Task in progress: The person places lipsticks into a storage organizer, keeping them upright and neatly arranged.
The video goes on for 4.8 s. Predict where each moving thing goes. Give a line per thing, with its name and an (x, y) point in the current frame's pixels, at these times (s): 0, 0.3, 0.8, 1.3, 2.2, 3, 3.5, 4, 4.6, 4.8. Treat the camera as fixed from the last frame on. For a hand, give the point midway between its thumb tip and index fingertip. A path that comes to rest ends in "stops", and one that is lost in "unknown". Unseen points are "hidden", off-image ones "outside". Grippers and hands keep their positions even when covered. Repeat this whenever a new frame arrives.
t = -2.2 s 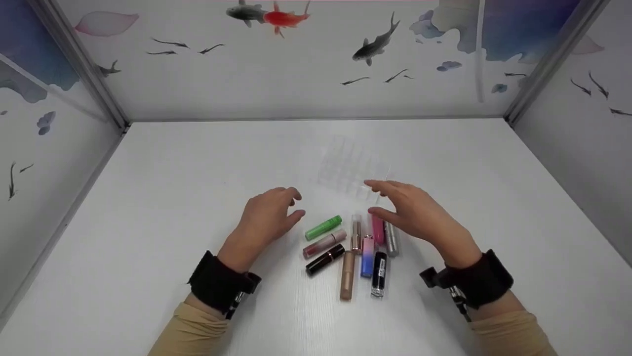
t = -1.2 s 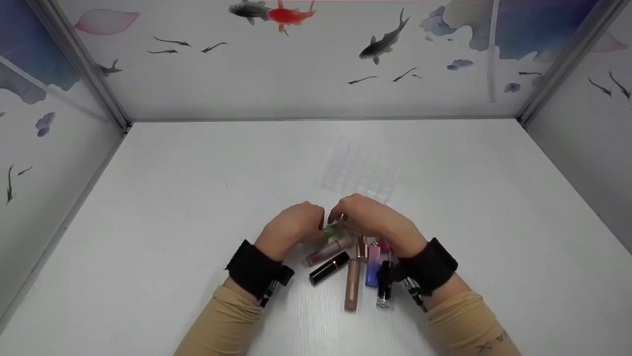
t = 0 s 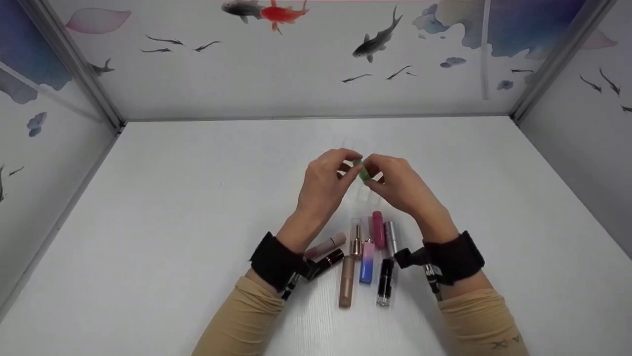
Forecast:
green lip balm tube: (362, 171) (367, 172) (380, 174) (378, 184) (379, 189) stops
left hand: (365, 164) (369, 163) (380, 176) (379, 188) (380, 195) (377, 195) (363, 205) (354, 228) stops
right hand: (365, 179) (368, 169) (380, 170) (381, 178) (381, 182) (382, 180) (371, 182) (363, 213) (359, 222) (360, 224)

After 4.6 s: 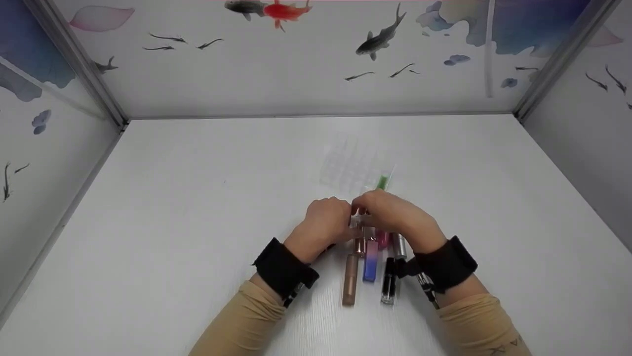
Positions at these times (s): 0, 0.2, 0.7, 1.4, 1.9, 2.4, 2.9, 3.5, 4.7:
gold lipstick with clear cap: (358, 238) (359, 238) (361, 224) (364, 187) (360, 174) (368, 169) (369, 172) (372, 175) (371, 179)
left hand: (359, 230) (358, 229) (359, 232) (366, 193) (363, 177) (371, 172) (373, 171) (374, 172) (373, 176)
right hand: (362, 220) (362, 222) (369, 217) (368, 186) (367, 172) (372, 168) (373, 168) (377, 169) (377, 170)

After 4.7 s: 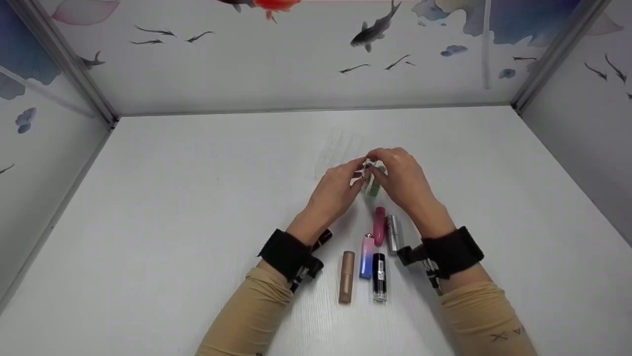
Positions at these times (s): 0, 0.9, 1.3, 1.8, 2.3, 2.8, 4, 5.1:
gold lipstick with clear cap: (366, 174) (365, 163) (364, 157) (365, 158) (363, 166) (365, 170) (365, 177) (366, 178)
left hand: (369, 172) (365, 170) (355, 158) (364, 151) (367, 161) (369, 165) (371, 173) (376, 210)
right hand: (373, 165) (374, 155) (377, 157) (367, 160) (365, 164) (367, 166) (371, 171) (389, 206)

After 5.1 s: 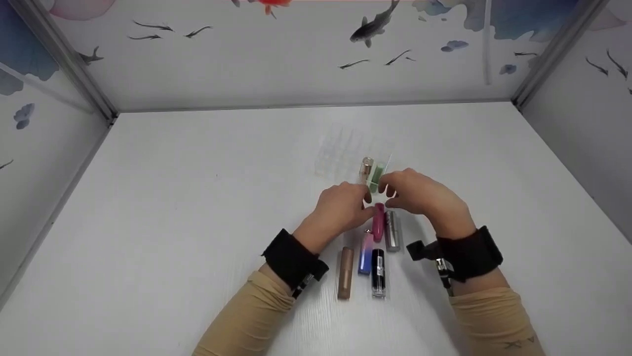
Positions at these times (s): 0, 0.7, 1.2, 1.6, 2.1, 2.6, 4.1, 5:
hot pink lip balm tube: (378, 222) (378, 218) (376, 201) (365, 175) (359, 158) (356, 155) (356, 166) (355, 168)
left hand: (376, 206) (378, 227) (373, 208) (371, 172) (365, 154) (362, 151) (362, 165) (360, 173)
right hand: (388, 202) (384, 209) (385, 201) (372, 188) (363, 158) (361, 153) (363, 162) (365, 166)

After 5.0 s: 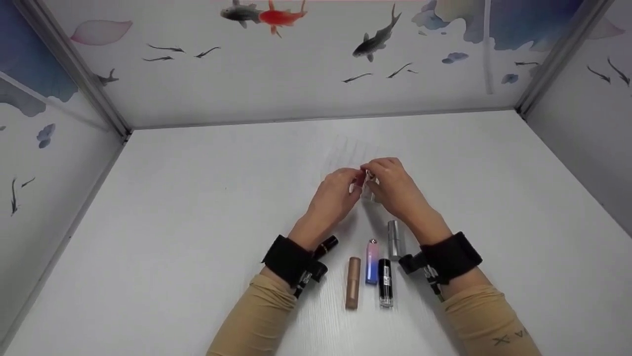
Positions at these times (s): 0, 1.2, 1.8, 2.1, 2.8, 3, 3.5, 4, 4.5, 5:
silver lipstick tube: (395, 239) (395, 239) (399, 248) (399, 245) (391, 220) (385, 206) (368, 179) (355, 170) (350, 165) (349, 169)
left hand: (366, 183) (390, 214) (405, 253) (406, 257) (396, 233) (391, 211) (376, 176) (360, 163) stops
right hand: (370, 177) (399, 194) (401, 224) (402, 227) (398, 222) (392, 211) (371, 187) (361, 164) stops

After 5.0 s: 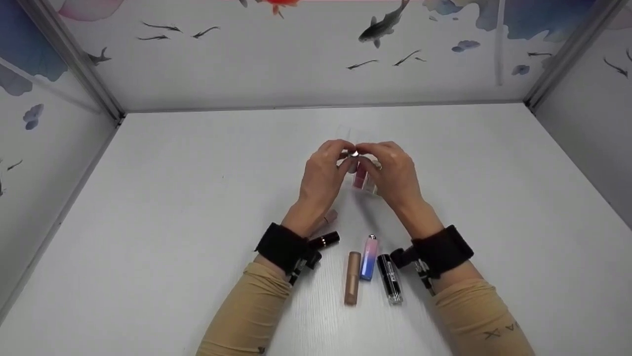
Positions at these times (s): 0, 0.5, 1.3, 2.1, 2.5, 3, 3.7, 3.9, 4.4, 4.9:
right hand: (362, 154) (363, 154) (363, 155) (364, 156) (364, 157) (364, 159) (363, 161) (363, 161) (365, 162) (367, 171)

